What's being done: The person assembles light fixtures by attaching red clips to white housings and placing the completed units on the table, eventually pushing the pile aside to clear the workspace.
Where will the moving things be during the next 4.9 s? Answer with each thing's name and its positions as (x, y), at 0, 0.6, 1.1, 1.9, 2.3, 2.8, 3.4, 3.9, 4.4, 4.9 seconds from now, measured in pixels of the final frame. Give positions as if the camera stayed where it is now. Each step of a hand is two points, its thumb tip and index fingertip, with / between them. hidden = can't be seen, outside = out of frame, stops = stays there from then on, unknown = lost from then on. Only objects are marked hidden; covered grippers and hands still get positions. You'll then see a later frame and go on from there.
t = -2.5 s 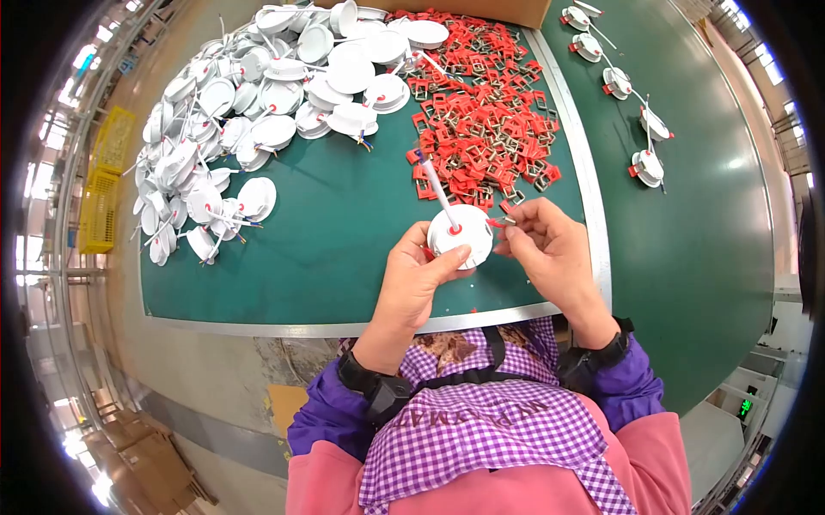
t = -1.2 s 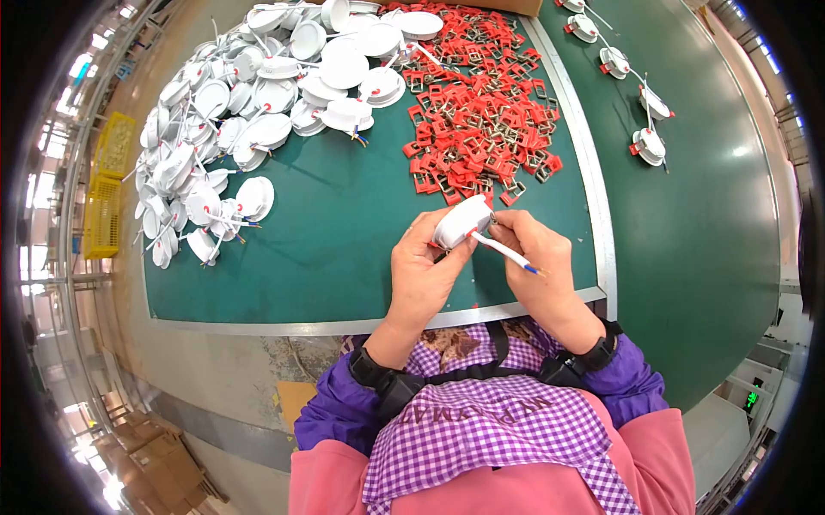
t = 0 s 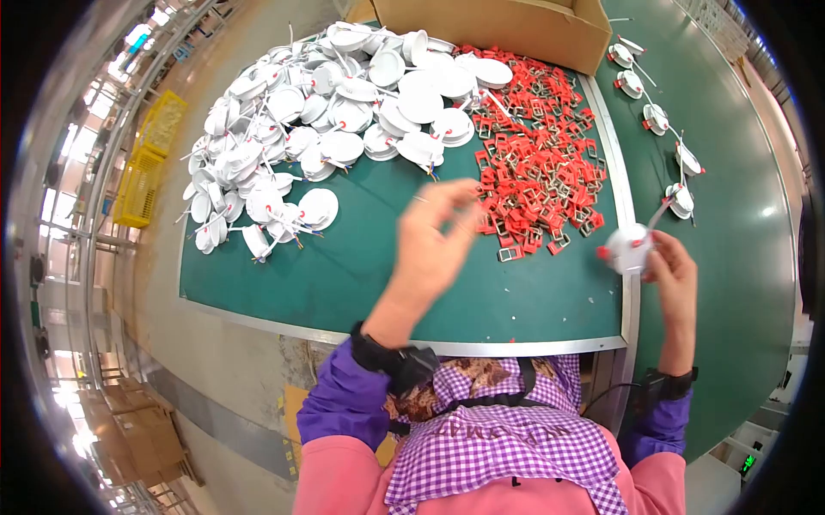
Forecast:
white round light housing with cable: (629, 250) (661, 230) stops
pile of white light housings: (316, 122) (316, 122) (316, 122) (300, 153) (317, 154) (341, 162) (360, 172) (378, 187) (351, 174) (358, 164)
white round light housing with cable: hidden hidden hidden hidden hidden hidden hidden hidden (363, 281) (405, 275)
left hand: (477, 213)/(474, 185) (207, 140)/(202, 141) (146, 182)/(153, 187) (199, 143)/(204, 141) (221, 143)/(223, 135) (244, 139)/(246, 135) (250, 140)/(253, 147) (229, 145)/(236, 153) (208, 212)/(215, 201) (308, 251)/(294, 238)
right hand: (650, 253)/(650, 233) (655, 215)/(659, 182) (375, 133)/(358, 95) (209, 134)/(222, 113) (231, 144)/(241, 127) (261, 156)/(273, 139) (317, 127)/(320, 112) (397, 310)/(362, 294) (441, 330)/(404, 315) (456, 299)/(447, 287)

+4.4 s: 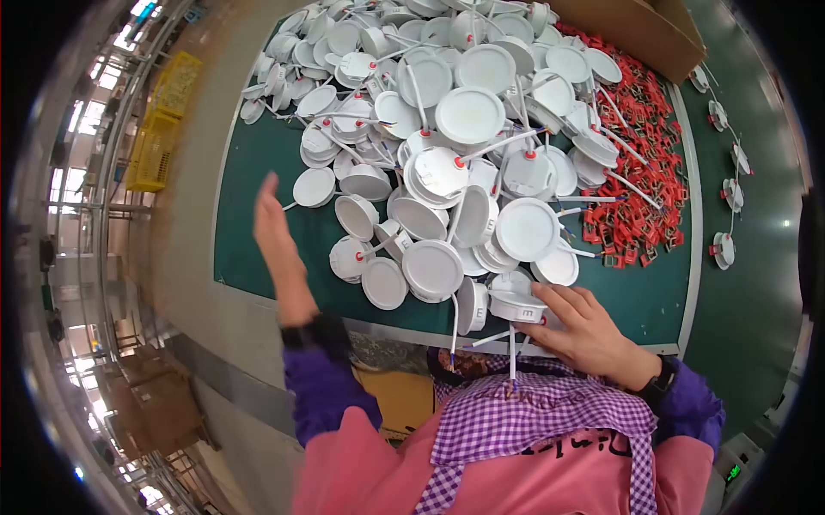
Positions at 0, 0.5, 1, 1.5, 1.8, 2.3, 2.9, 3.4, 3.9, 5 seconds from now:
pile of white light housings: (432, 148) (441, 138) (442, 142) (448, 132) stops
white round light housing with cable: (516, 305) (568, 305) (611, 317) (625, 327) (611, 328) (661, 347) (659, 381) (648, 330) (646, 321) (652, 318)
red spring clip: hidden hidden hidden hidden hidden hidden (667, 251) (679, 277) hidden (668, 307)
left hand: (269, 194)/(272, 177) (407, 245)/(384, 228) (401, 283)/(376, 264) (586, 371)/(615, 342) (602, 337)/(613, 307) (659, 345)/(658, 317) (659, 390)/(660, 367) (646, 327)/(643, 312) (642, 320)/(641, 300) (652, 328)/(653, 299)
right hand: (551, 338)/(522, 325) (568, 308)/(564, 297) (601, 308)/(598, 296) (635, 312)/(637, 308) (676, 349)/(687, 335) (669, 249)/(672, 246) (672, 257)/(672, 249) (684, 275)/(686, 267) (672, 285)/(675, 280) (666, 322)/(674, 308)

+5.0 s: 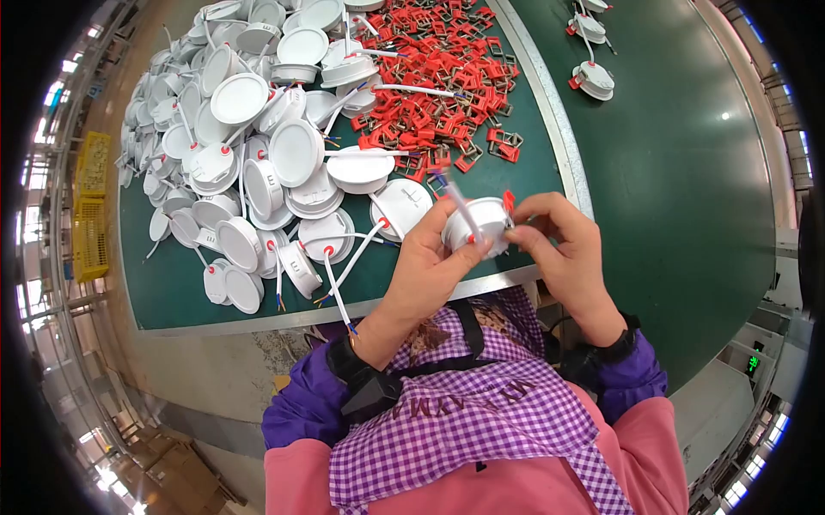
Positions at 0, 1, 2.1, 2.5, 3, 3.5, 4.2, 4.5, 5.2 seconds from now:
white round light housing with cable: (477, 228) (478, 241) (457, 244) (451, 254) (475, 263) (611, 161) (618, 148) stops
red spring clip: (509, 206) (447, 247) hidden hidden hidden hidden hidden hidden hidden
red spring clip: (504, 144) (500, 150) (493, 219) (494, 221) (511, 229) hidden hidden hidden hidden
white round light housing with cable: (401, 210) (401, 210) (401, 210) (401, 210) (401, 210) (408, 208) (477, 219) (406, 215) (471, 203)
red spring clip: hidden hidden (501, 156) (501, 156) (501, 156) (501, 156) (501, 166) (513, 183) (524, 169)
left hand: (488, 242)/(478, 204) (487, 255)/(480, 218) (499, 251)/(486, 230) (495, 260)/(486, 238) (511, 278)/(505, 252) (420, 241)/(413, 193) (490, 243)/(465, 169) (474, 234)/(357, 152) (480, 211)/(450, 183)
right hand: (516, 228)/(519, 205) (506, 153)/(514, 136) (516, 248)/(508, 226) (509, 248)/(507, 233) (519, 259)/(516, 219) (627, 135)/(626, 119) (528, 169)/(521, 160) (527, 172)/(516, 162) (533, 183)/(533, 175)

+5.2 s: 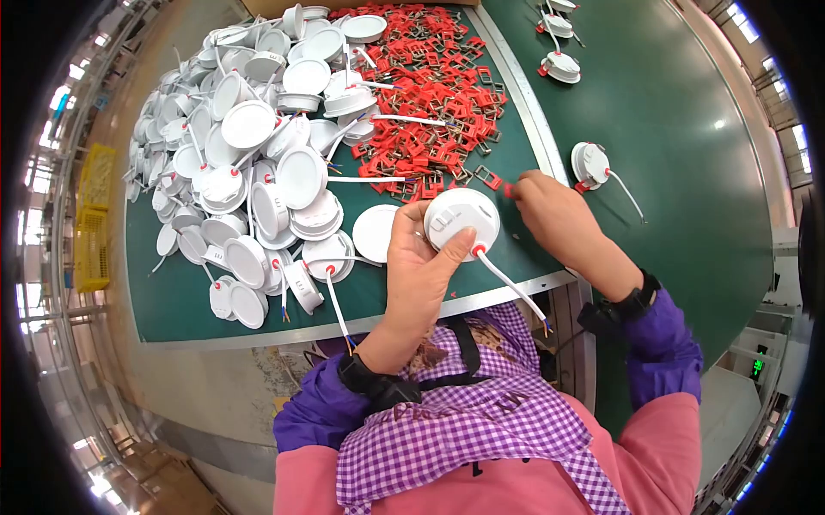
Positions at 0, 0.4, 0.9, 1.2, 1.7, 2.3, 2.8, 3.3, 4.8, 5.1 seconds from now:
white round light housing with cable: (462, 224) (461, 226) (467, 229) (468, 236) (475, 267) (477, 251) (475, 229) (479, 224) (510, 232) (519, 214)
red spring clip: (511, 191) (497, 213) (495, 216) (499, 215) (493, 240) (463, 241) (439, 241) (442, 241) (464, 249) (481, 237)
red spring clip: (487, 178) (487, 178) (487, 178) (487, 178) (487, 178) (489, 198) (495, 199) (514, 210) (538, 216) (542, 186)
left hand: (469, 230)/(442, 206) (473, 234)/(444, 207) (483, 241)/(466, 214) (487, 251)/(472, 224) (491, 274)/(482, 243) (466, 245)/(449, 217) (471, 237)/(459, 213) (477, 237)/(458, 210) (498, 258)/(488, 220) (515, 260)/(493, 201)
right hand: (521, 203)/(520, 196) (500, 224)/(500, 217) (506, 237)/(506, 227) (508, 239)/(511, 223) (504, 252)/(495, 221) (500, 213)/(503, 201) (514, 222)/(507, 209) (522, 219)/(519, 208) (534, 239)/(531, 204) (545, 204)/(534, 185)

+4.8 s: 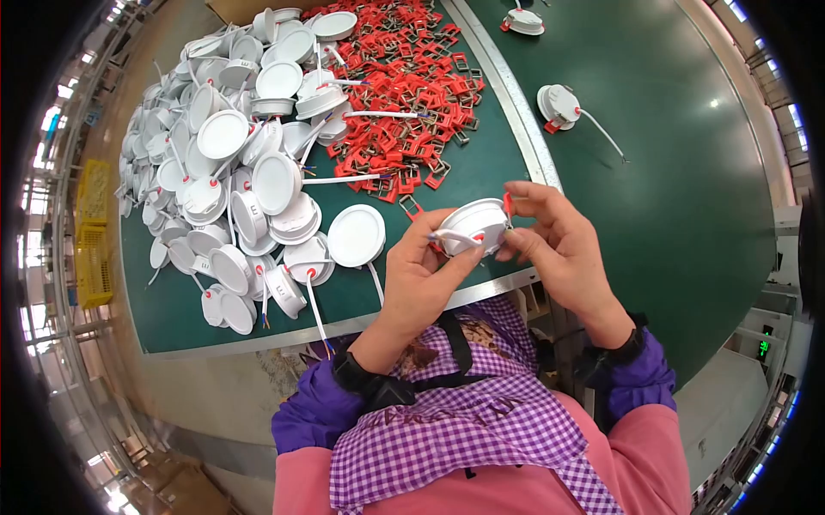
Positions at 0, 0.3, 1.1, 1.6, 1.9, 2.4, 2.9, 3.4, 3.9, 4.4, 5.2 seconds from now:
white round light housing with cable: (473, 228) (488, 207) (547, 87) stops
red spring clip: (436, 246) (457, 232) hidden hidden hidden hidden hidden hidden hidden hidden hidden
red spring clip: (508, 207) (516, 173) hidden hidden hidden hidden hidden hidden hidden hidden hidden
white round light housing with cable: (356, 236) (356, 236) (368, 227) (419, 224) (437, 224) (450, 238) (451, 240) (454, 239) (451, 244) (449, 269) (398, 252)
red spring clip: hidden hidden (438, 174) (466, 187) (474, 182) (452, 213) (460, 216) (467, 217) (470, 225) (452, 245) hidden
left hand: (476, 253)/(463, 213) (493, 254)/(468, 193) (375, 248)/(365, 208) (400, 226)/(409, 206) (435, 230)/(427, 205) (461, 237)/(455, 218) (471, 239)/(462, 227) (480, 245)/(467, 235) (475, 251)/(465, 236) (463, 280)/(451, 269) (397, 260)/(392, 239)
right hand: (513, 231)/(509, 193) (525, 192)/(514, 173) (471, 177)/(451, 163) (479, 190)/(480, 182) (486, 196)/(492, 188) (483, 229)/(469, 210) (499, 245)/(476, 222) (509, 241)/(486, 217) (502, 252)/(482, 229) (472, 266)/(465, 229) (456, 215)/(450, 198)

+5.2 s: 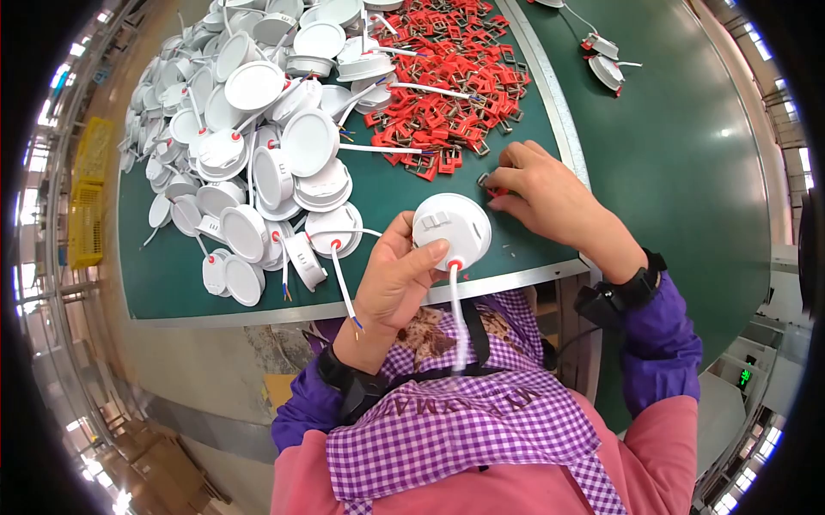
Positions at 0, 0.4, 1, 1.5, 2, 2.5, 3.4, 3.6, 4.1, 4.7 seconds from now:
white round light housing with cable: (451, 230) (436, 206) (432, 203) (461, 190) (476, 209) (578, 154) (630, 134) stops
red spring clip: hidden hidden hidden (433, 218) (444, 231) (550, 169) hidden hidden hidden hidden
red spring clip: (491, 188) (494, 196) (507, 158) (493, 178) (510, 190) hidden hidden hidden hidden hidden
white round light housing with cable: (309, 142) (309, 142) (309, 142) (309, 142) (309, 142) (309, 142) (308, 132) (299, 106) (482, 207) (480, 209)
red spring clip: hidden hidden hidden hidden hidden hidden (493, 145) (510, 149) (522, 182) (516, 190)
left hand: (443, 239)/(435, 217) (432, 218)/(430, 194) (441, 209)/(434, 196) (477, 205)/(467, 179) (487, 231)/(482, 203) (500, 276)/(490, 198) (303, 148)/(302, 104) (306, 140)/(287, 101) (478, 227)/(472, 196) (487, 230)/(476, 190)
right hand: (498, 202)/(494, 185) (508, 193)/(502, 187) (509, 187)/(513, 173) (507, 201)/(504, 187) (521, 208)/(522, 171) (605, 152)/(597, 136) (503, 162)/(502, 153) (530, 161)/(531, 155) (548, 209)/(541, 193) (533, 221)/(532, 208)

